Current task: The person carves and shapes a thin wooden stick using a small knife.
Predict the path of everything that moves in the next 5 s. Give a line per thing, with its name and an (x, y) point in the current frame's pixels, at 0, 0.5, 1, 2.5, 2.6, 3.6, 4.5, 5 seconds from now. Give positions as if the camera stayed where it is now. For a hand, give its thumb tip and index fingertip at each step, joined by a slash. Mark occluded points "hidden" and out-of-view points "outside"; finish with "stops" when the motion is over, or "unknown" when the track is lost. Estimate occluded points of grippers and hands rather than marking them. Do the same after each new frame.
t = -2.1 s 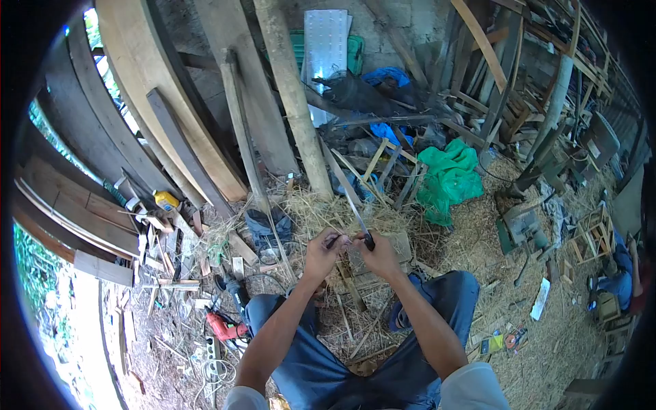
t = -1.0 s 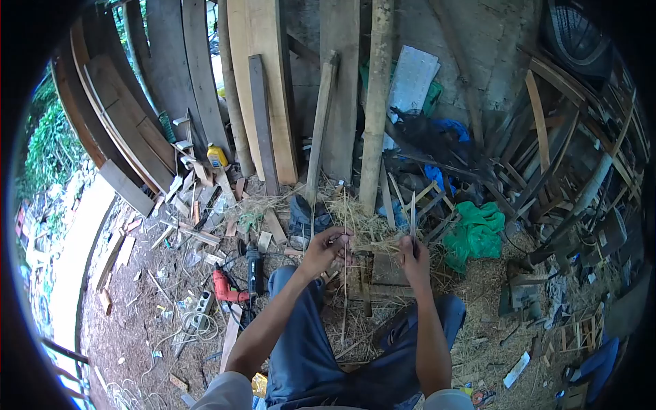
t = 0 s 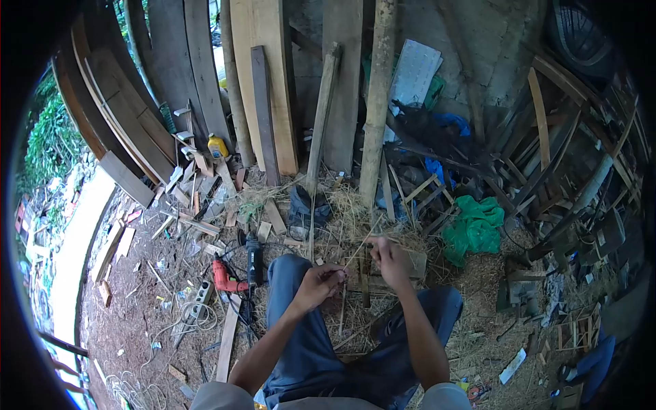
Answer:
small knife with black handle: (376, 252) (352, 302) (350, 317) (364, 238) (365, 241) (367, 264) (374, 245) (361, 248)
thin wooden stick: (358, 251) (357, 293) (346, 307) (365, 232) (366, 236) (374, 248) (371, 243) (372, 240)
left hand: (342, 274)/(348, 272) (328, 317)/(330, 312) (318, 330)/(320, 324) (332, 254)/(336, 245) (333, 258)/(338, 253) (346, 275)/(349, 271) (343, 267)/(348, 268) (345, 267)/(350, 267)
right hand: (380, 239)/(370, 243) (354, 303)/(342, 299) (349, 319)/(336, 307) (366, 236)/(357, 238) (368, 239)/(361, 242) (368, 262)/(357, 257) (372, 242)/(362, 249) (366, 244)/(356, 246)

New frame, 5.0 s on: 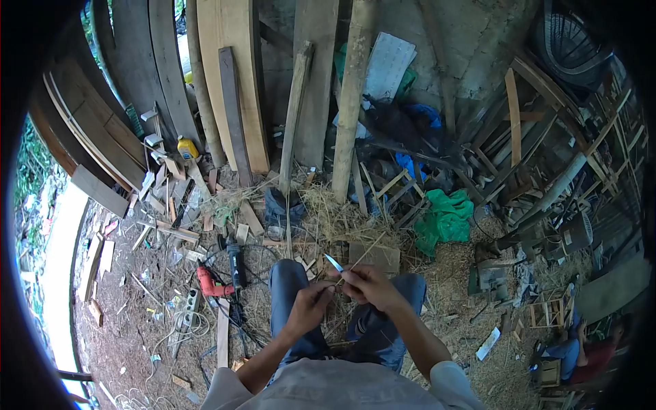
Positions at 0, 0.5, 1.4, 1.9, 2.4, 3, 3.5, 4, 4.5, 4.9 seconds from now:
small knife with black handle: (345, 274) (375, 262) (355, 261) (355, 270) (374, 261) (388, 257) (349, 273) (375, 260) (355, 269) (355, 274)
thin wooden stick: (354, 264) (353, 281) (346, 264) (353, 268) (356, 268) (349, 270) (352, 261) (350, 273) (343, 271) (353, 271)
left hand: (333, 290)/(337, 289) (327, 301)/(332, 303) (323, 287)/(323, 280) (334, 295)/(337, 292) (335, 294)/(336, 291) (324, 291)/(327, 285) (331, 285)/(335, 286) (331, 293)/(334, 290) (322, 289)/(323, 286) (326, 292)/(328, 287)
right hand: (350, 272)/(340, 271) (377, 259)/(368, 267) (355, 259)/(343, 263) (355, 272)/(348, 276) (373, 263)/(369, 266) (383, 250)/(374, 253) (353, 272)/(347, 276) (367, 263)/(361, 267) (357, 273)/(348, 273) (353, 275)/(345, 279)

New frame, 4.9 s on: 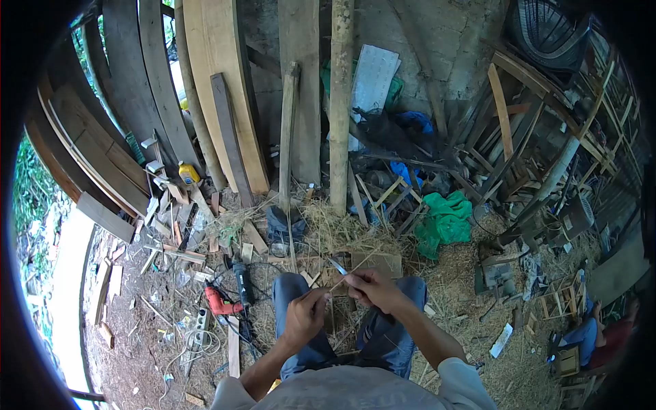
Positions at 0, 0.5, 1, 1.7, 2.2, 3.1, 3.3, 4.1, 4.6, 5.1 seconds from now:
small knife with black handle: (350, 277) (409, 235) (377, 238) (365, 249) (376, 247) (415, 186) (414, 185) (338, 237) (355, 237) (377, 243)
thin wooden stick: (348, 275) (333, 261) (340, 266) (325, 259) (316, 239) (376, 226) (375, 220) (341, 209) (355, 208) (382, 211)
left hand: (324, 297)/(326, 291) (306, 292)/(307, 288) (315, 294)/(316, 290) (321, 256)/(326, 255) (288, 230)/(293, 231) (349, 273)/(350, 267) (346, 269)/(347, 265) (316, 265)/(314, 258) (329, 269)/(331, 264) (352, 267)/(352, 270)
right hand: (348, 278)/(341, 283) (408, 228)/(399, 234) (361, 236)/(360, 235) (353, 254)/(355, 253) (362, 253)/(363, 252) (400, 180)/(398, 185) (399, 179)/(396, 182) (324, 245)/(327, 243) (340, 244)/(341, 244) (364, 247)/(365, 245)

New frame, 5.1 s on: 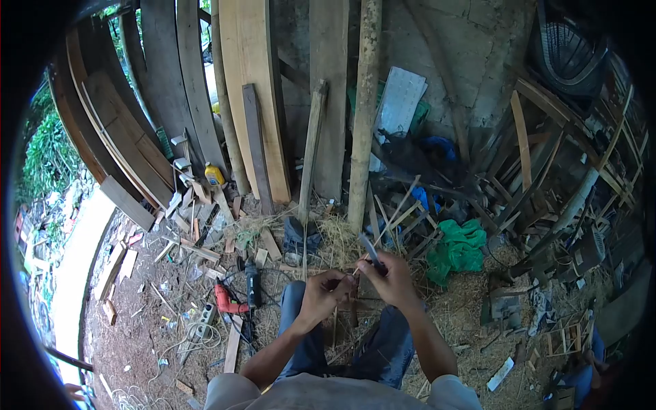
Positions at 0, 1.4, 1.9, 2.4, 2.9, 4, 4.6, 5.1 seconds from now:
small knife with black handle: (375, 260) (375, 266) (390, 258) (392, 266) (426, 236) (406, 262) (397, 272) (398, 273)
thin wooden stick: (383, 231) (353, 279) (372, 262) (395, 244) (382, 247) (401, 265) (404, 261) (405, 257)
left hand: (349, 280)/(350, 283) (332, 264)/(342, 270) (362, 261)/(367, 266) (376, 275)/(377, 275) (364, 280)/(370, 288) (374, 293)/(377, 304) (378, 292)/(380, 303) (377, 288)/(381, 296)
right hand: (362, 263)/(364, 261) (364, 265)/(361, 270) (389, 261)/(379, 259) (394, 266)/(383, 262) (426, 240)/(420, 238) (405, 265)/(396, 268) (397, 274)/(389, 276) (400, 272)/(392, 276)

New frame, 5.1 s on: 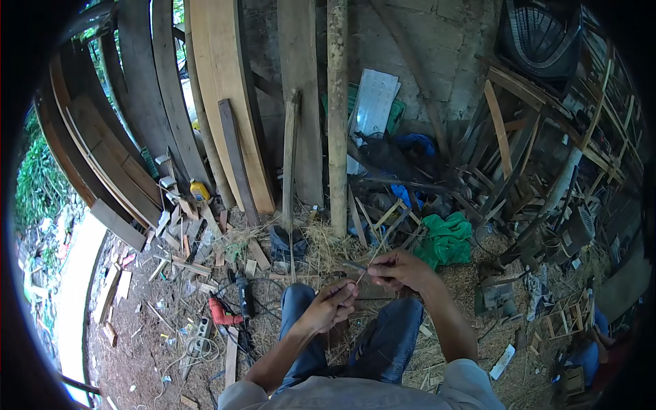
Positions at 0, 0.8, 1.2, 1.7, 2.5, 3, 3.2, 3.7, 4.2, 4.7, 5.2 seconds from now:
small knife with black handle: (370, 271) (345, 273) (404, 232) (337, 279) (329, 281) (329, 266) (308, 276) (304, 274) (336, 255) (312, 277) (328, 246)
thin wooden stick: (375, 254) (356, 254) (342, 264) (346, 266) (333, 267) (310, 265) (307, 271) (300, 274) (290, 280) (301, 276) (295, 273)
left hand: (351, 286)/(355, 294) (331, 284)/(336, 287) (315, 296)/(320, 304) (323, 292)/(326, 290) (312, 291)/(315, 288) (293, 290)/(298, 295) (292, 292)/(299, 297) (286, 293)/(293, 301) (273, 307)/(278, 315) (284, 303)/(291, 306) (276, 299)/(283, 304)
right hand: (372, 269)/(365, 273) (344, 273)/(340, 274) (399, 239)/(394, 239) (337, 280)/(332, 285) (328, 282)/(324, 281) (326, 263)/(324, 259) (307, 277)/(302, 280) (304, 270)/(297, 272) (330, 242)/(322, 241) (306, 274)/(299, 278) (319, 237)/(312, 235)

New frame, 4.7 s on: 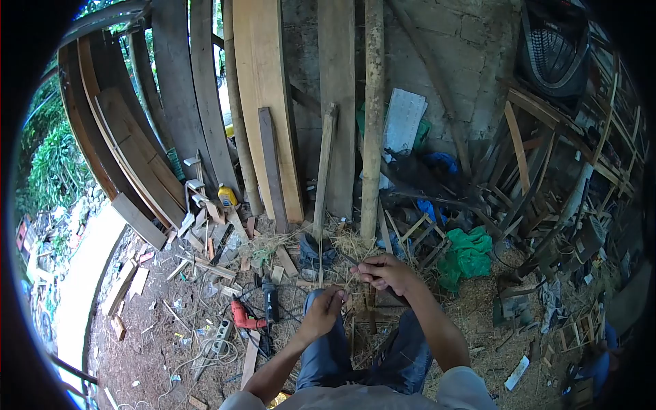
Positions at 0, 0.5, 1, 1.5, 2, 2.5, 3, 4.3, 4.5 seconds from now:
small knife with black handle: (366, 270) (383, 241) (344, 237) (334, 253) (332, 269) (364, 252) (397, 265) (390, 262) (366, 258)
thin wooden stick: (357, 268) (351, 265) (323, 260) (317, 270) (331, 250) (348, 258) (404, 258) (383, 265) (355, 266)
left hand: (340, 293)/(344, 298) (331, 290)/(336, 295) (312, 280)/(319, 285) (262, 260)/(273, 264) (320, 274)/(320, 275) (334, 279)/(334, 276) (384, 278)/(386, 275) (371, 278)/(373, 273) (342, 283)/(342, 278)
right hand: (361, 266)/(353, 271) (377, 232)/(368, 232) (330, 240)/(330, 241) (319, 259)/(322, 258) (331, 266)/(325, 266) (359, 251)/(351, 253) (399, 262)/(394, 267) (391, 260)/(385, 263) (366, 258)/(361, 262)

